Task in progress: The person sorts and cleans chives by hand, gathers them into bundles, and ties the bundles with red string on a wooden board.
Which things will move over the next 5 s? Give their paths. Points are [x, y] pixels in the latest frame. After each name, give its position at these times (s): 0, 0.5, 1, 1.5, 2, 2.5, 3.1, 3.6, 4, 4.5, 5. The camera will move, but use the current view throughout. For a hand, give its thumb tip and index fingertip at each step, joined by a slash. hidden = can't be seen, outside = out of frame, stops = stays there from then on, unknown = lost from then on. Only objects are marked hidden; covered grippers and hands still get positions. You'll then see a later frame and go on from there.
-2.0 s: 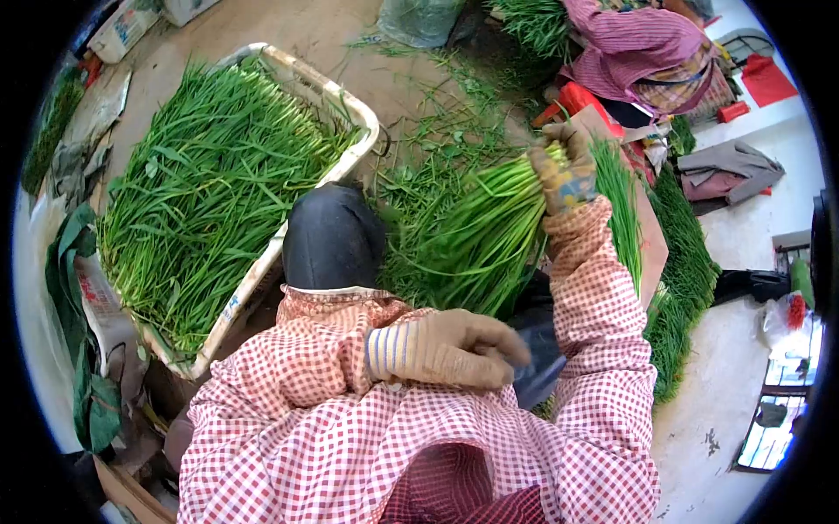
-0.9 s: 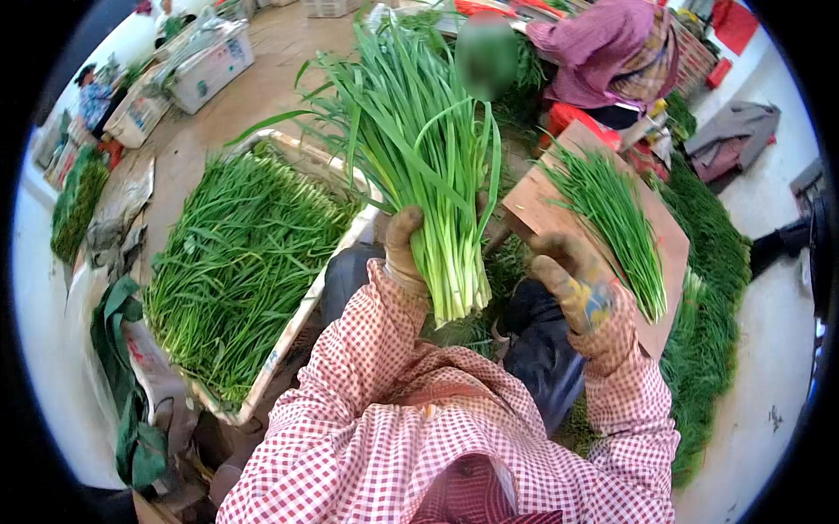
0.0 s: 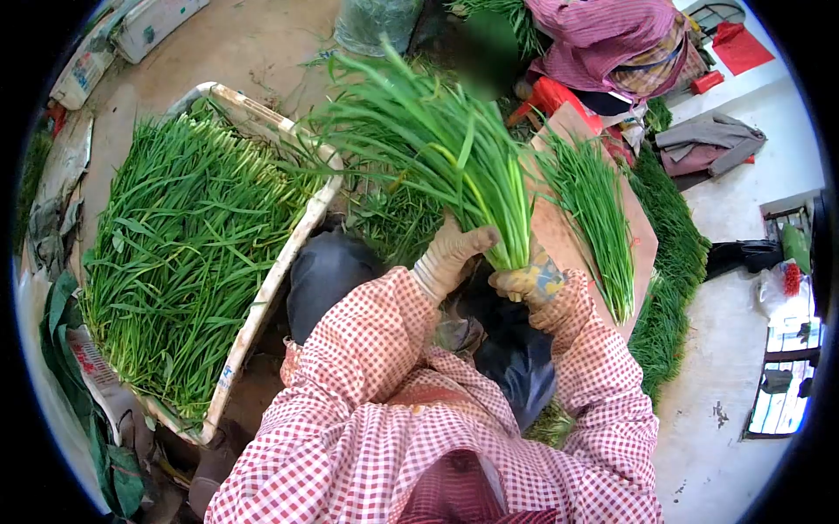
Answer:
large bunch of green chives: [465, 164] [463, 196] [464, 190] [469, 201] [513, 299] [510, 295] [520, 299] [493, 312] [519, 320] [509, 306] [501, 316]
left hand: [493, 231]/[491, 189] [488, 275]/[467, 266] [479, 282]/[478, 280] [443, 371]/[434, 360] [523, 382]/[544, 375] [389, 245]/[398, 226] [501, 343]/[489, 329] [428, 377]/[418, 370] [519, 372]/[514, 355] [515, 349]/[514, 344] [483, 328]/[500, 309]
right hand: [495, 269]/[498, 229] [476, 267]/[481, 235] [462, 280]/[488, 240] [526, 274]/[543, 210] [589, 370]/[594, 321] [570, 364]/[581, 314] [565, 363]/[583, 311] [542, 359]/[546, 324] [564, 363]/[555, 334] [562, 365]/[558, 330] [563, 377]/[574, 349]

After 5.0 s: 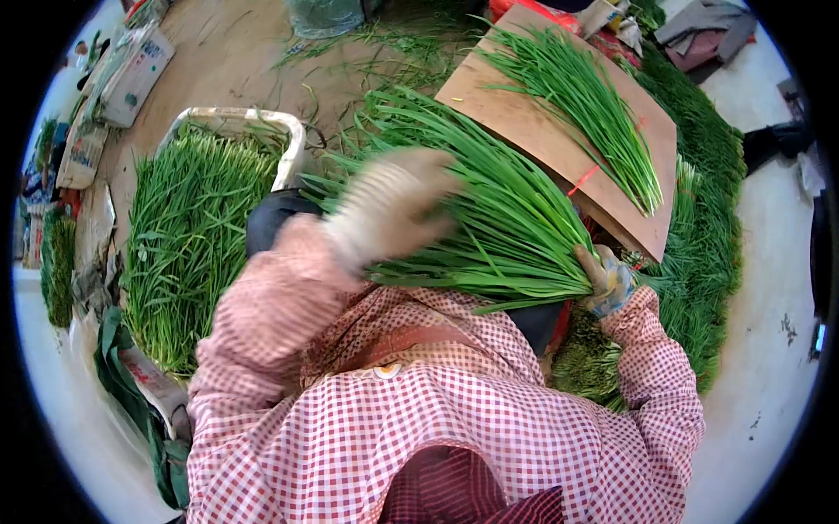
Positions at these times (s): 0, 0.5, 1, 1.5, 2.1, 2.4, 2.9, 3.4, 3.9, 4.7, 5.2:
large bunch of green chives: [485, 220] [499, 234] [454, 103] [428, 77] [462, 119] [439, 86] [388, 56] [342, 8] [422, 173] [609, 115] [618, 101]
left hand: [431, 222]/[442, 195] [374, 258]/[378, 250] [260, 193]/[247, 178] [485, 301]/[505, 233] [464, 200]/[454, 111] [465, 253]/[460, 201] [444, 283]/[464, 263] [445, 178]/[512, 125] unknown
right hand: [584, 284]/[580, 242] [609, 308]/[609, 264] [590, 160]/[548, 98] [557, 147]/[528, 89] [598, 149]/[578, 103] [582, 63]/[518, 25] outside outside [504, 234]/[501, 177] [661, 161]/[643, 155] [651, 191]/[655, 160]

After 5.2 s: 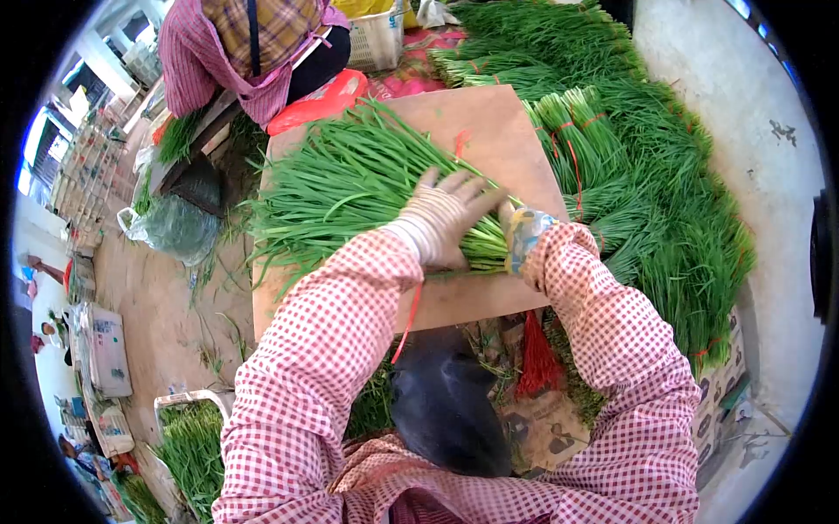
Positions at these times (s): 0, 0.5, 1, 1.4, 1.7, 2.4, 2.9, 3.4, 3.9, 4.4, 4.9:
large bunch of green chives: [380, 190] [391, 202] [371, 200] [360, 199] [364, 186] [392, 217] [375, 218] [355, 218] [359, 222] stops
red string: [412, 314] [412, 314] [412, 314] [412, 314] [412, 314] [412, 314] [412, 314] [412, 314] [454, 177] [453, 218] [464, 303]
left hand: [463, 265]/[503, 193] [463, 264]/[474, 184] [468, 263]/[469, 188] [454, 255]/[468, 172] [443, 248]/[464, 177] [443, 261]/[446, 200] [447, 263]/[448, 190] [448, 264]/[445, 193] [447, 263]/[436, 195] [449, 267]/[452, 197] [450, 265]/[451, 191]
right hand: [499, 250]/[486, 195] [520, 260]/[516, 199] [464, 218]/[477, 174] [477, 263]/[476, 184] [481, 255]/[473, 183] [552, 204]/[549, 186] [518, 254]/[519, 236] [441, 156]/[464, 147] [470, 163]/[472, 160] [456, 328]/[446, 308] [473, 357]/[465, 340]

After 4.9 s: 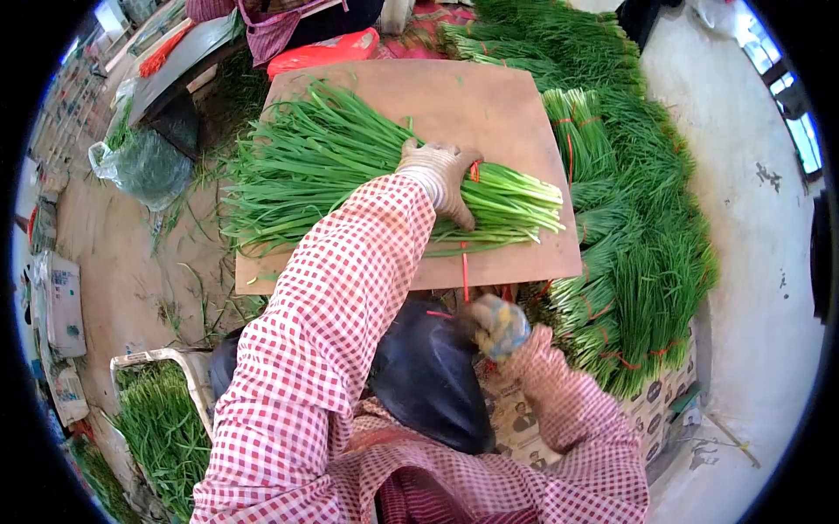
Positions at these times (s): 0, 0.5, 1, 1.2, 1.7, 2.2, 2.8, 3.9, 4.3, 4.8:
large bunch of green chives: [380, 173] [371, 173] [365, 169] [364, 171] [344, 172] [364, 174] [362, 173] [397, 185] [394, 188] [402, 179]
red string: [465, 269] [492, 226] [479, 212] [484, 203] [485, 195] [486, 195] [480, 193] [470, 206] [465, 207] [498, 203]
left hand: [467, 227]/[474, 156] [466, 225]/[469, 157] [466, 224]/[465, 160] [464, 227]/[465, 162] [477, 172]/[474, 161] [474, 162]/[469, 154] [472, 186]/[466, 154] [465, 245]/[458, 241] [473, 230]/[477, 234] [491, 217]/[481, 223]
right hand: [473, 322]/[467, 305] [507, 202]/[511, 169] [485, 197]/[488, 165] [489, 172]/[493, 162] [496, 162]/[495, 160] [479, 191]/[495, 154] [472, 148]/[478, 150] [519, 239]/[510, 252] [467, 297]/[461, 296] [538, 163]/[536, 171]

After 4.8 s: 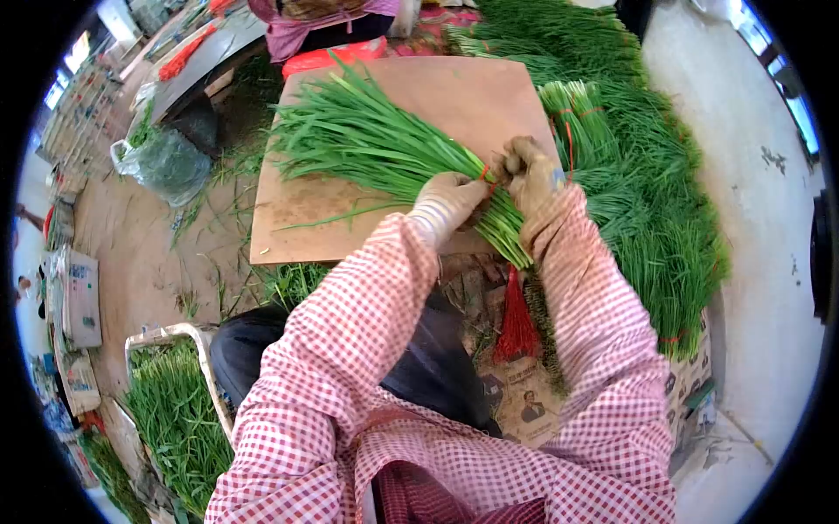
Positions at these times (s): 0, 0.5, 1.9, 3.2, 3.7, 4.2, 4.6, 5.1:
large bunch of green chives: [400, 155] [409, 170] [330, 96] [367, 177] [378, 175] [341, 150] [237, 267] [263, 268]
red string: [488, 173] [471, 196] [430, 126] hidden [434, 202] [344, 262] [280, 351] [285, 349]
left hand: [482, 187]/[475, 195] [475, 250]/[460, 234] [477, 164]/[470, 136] [438, 192]/[438, 135] [427, 196]/[429, 141] [311, 208]/[303, 142] [188, 301]/[204, 260] [237, 330]/[243, 290]
right hand: [521, 134]/[519, 142] [462, 221]/[477, 190] [423, 134]/[431, 70] [432, 160]/[419, 173] [437, 272]/[433, 263] [402, 227]/[391, 206] [456, 341]/[446, 316] [255, 373]/[210, 296]

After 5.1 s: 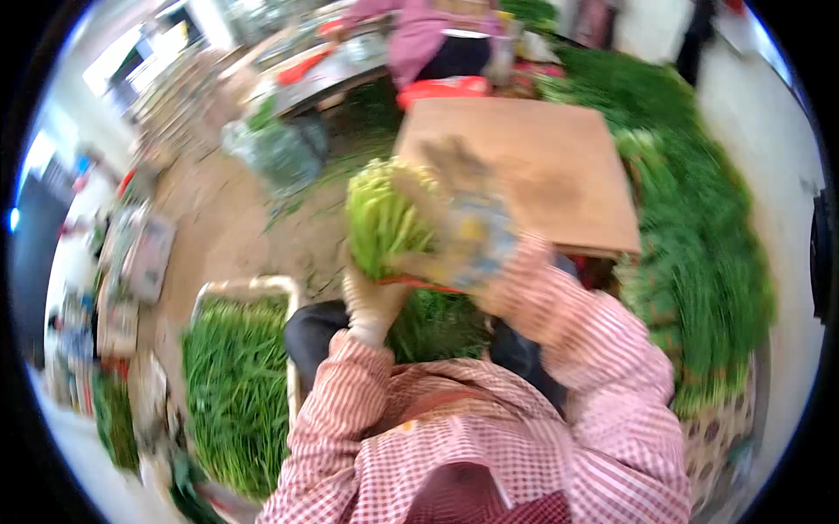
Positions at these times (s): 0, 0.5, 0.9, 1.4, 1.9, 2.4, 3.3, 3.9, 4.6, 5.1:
large bunch of green chives: [391, 229] [373, 154] [628, 305] [678, 320] [676, 328] stops
red string: [409, 280] [427, 238] [667, 330] [698, 376] [683, 383] stops
red string: hidden hidden hidden hidden hidden hidden hidden [600, 380] [597, 237] [599, 235]
left hand: [373, 254]/[382, 231] [370, 191]/[379, 150] [651, 348]/[702, 301] [601, 294]/[630, 270] [605, 274]/[630, 247] [595, 255]/[624, 227] [601, 259]/[621, 229] [609, 290]/[639, 260] [611, 217]/[604, 227] [608, 212]/[601, 224]
right hand: [408, 257]/[412, 176] [476, 245]/[515, 174] [666, 348]/[663, 295] [701, 371]/[691, 364] [670, 378]/[679, 375] [584, 386]/[586, 386] [579, 376]/[581, 377] [610, 378]/[609, 368] [700, 292]/[701, 291] [695, 291]/[698, 292]

